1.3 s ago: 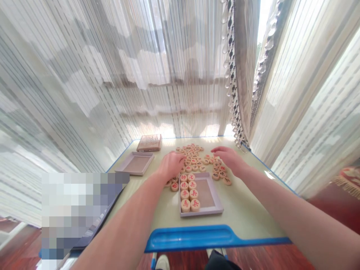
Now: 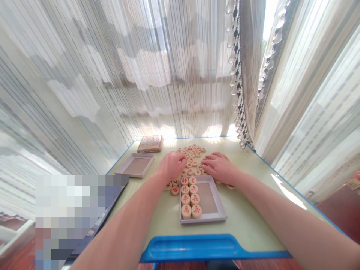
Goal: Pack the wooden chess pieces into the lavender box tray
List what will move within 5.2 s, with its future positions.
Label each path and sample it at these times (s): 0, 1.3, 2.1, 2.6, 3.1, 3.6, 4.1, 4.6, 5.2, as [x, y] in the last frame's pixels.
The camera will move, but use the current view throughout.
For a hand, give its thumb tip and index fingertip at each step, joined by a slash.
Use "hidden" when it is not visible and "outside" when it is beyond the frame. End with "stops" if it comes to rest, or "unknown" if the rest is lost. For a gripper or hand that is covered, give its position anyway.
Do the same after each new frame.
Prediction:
round wooden chess piece with dark character: hidden hidden hidden [200, 170] [200, 170] [208, 168] [207, 186] [208, 187] [210, 181]
right hand: [203, 166]/[201, 165] [202, 162]/[199, 160] [202, 164]/[198, 164] [202, 167]/[197, 166] [203, 163]/[201, 167] [211, 166]/[204, 168] [208, 185]/[203, 186] [211, 188]/[205, 187] [213, 183]/[210, 185]

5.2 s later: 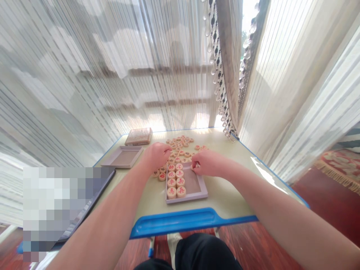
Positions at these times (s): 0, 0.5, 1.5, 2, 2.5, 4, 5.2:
right hand: [197, 169]/[194, 171] [196, 170]/[194, 170] [195, 169]/[195, 166] [192, 157]/[193, 158] [190, 153]/[188, 152] [191, 170]/[186, 172] [197, 176]/[186, 180]

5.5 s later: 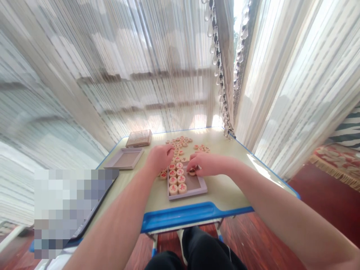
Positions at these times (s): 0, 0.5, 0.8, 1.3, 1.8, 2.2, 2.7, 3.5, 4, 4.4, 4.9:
left hand: [171, 150]/[175, 152] [172, 150]/[175, 150] [172, 150]/[175, 150] [170, 149]/[174, 151] [170, 149]/[173, 150] [170, 150]/[173, 151] [171, 151]/[173, 149] [169, 151]/[173, 151] [162, 146]/[167, 142] unknown
right hand: [195, 172]/[186, 174] [195, 179]/[186, 172] [195, 177]/[190, 176] [197, 174]/[192, 175] [193, 165]/[190, 166] [197, 157]/[191, 158] [202, 144]/[204, 143] [204, 155]/[201, 156] [203, 148]/[202, 148] [204, 157]/[203, 156] [194, 151]/[196, 143]

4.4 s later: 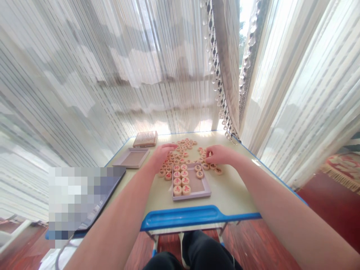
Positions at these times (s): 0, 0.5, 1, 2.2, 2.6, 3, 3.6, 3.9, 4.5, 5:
right hand: [208, 160]/[208, 159] [199, 154]/[201, 146] [199, 148]/[198, 147] stops

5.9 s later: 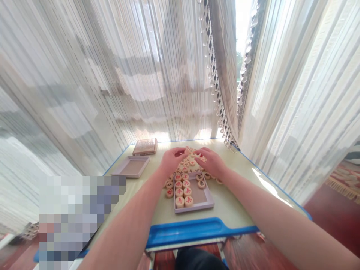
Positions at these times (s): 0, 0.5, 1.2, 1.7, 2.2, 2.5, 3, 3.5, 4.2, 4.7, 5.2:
round wooden chess piece with dark character: [186, 153] [190, 155] [200, 181] [203, 201] [204, 195] [201, 191] [203, 176] [202, 174] [199, 176] stops
left hand: [188, 156]/[186, 151] [189, 152]/[190, 158] [193, 162]/[194, 162] [179, 156]/[180, 159] [179, 159]/[180, 162] [181, 162]/[182, 160] [181, 163]/[182, 159] [179, 163]/[181, 157] [175, 160]/[177, 158] stops
right hand: [197, 158]/[194, 154] [193, 158]/[192, 157] [194, 158]/[191, 157] [201, 172]/[202, 176] [205, 202]/[201, 199] [204, 201]/[199, 195] [203, 182]/[199, 178] [200, 179]/[198, 175] [201, 160]/[204, 160] [206, 159]/[210, 163] [206, 159]/[206, 160]

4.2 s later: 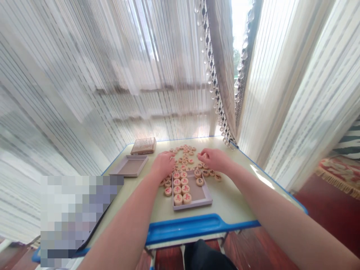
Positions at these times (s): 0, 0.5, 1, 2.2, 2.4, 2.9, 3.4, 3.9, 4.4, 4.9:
right hand: [199, 157]/[202, 158] [204, 156]/[208, 160] [204, 157]/[204, 157] [204, 158]/[204, 158] [205, 157]/[204, 158] [205, 161]/[204, 161] stops

